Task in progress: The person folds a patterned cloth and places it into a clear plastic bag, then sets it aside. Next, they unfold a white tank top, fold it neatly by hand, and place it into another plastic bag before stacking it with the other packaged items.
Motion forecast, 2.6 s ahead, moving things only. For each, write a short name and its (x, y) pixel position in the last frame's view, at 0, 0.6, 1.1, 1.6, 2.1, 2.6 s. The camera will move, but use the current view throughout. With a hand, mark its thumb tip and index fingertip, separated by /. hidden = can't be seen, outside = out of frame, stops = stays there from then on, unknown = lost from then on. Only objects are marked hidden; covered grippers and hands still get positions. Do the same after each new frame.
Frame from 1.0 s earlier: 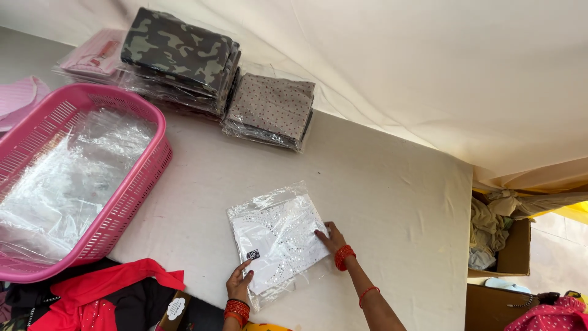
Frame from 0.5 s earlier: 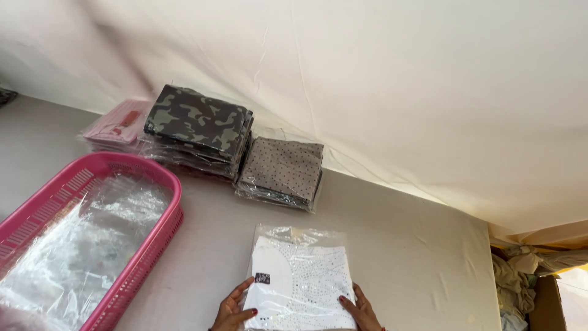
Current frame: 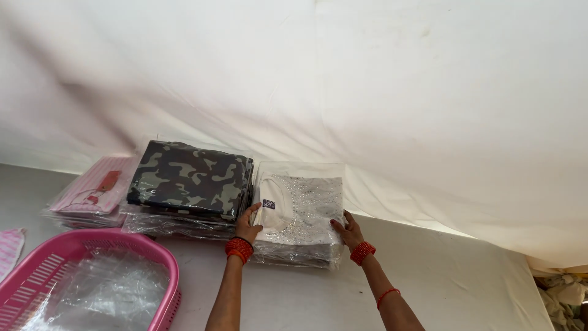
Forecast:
left hand: (261, 228)/(261, 204) (264, 254)/(265, 227) outside outside outside outside
right hand: (333, 221)/(338, 210) (343, 263)/(351, 249) outside outside outside outside

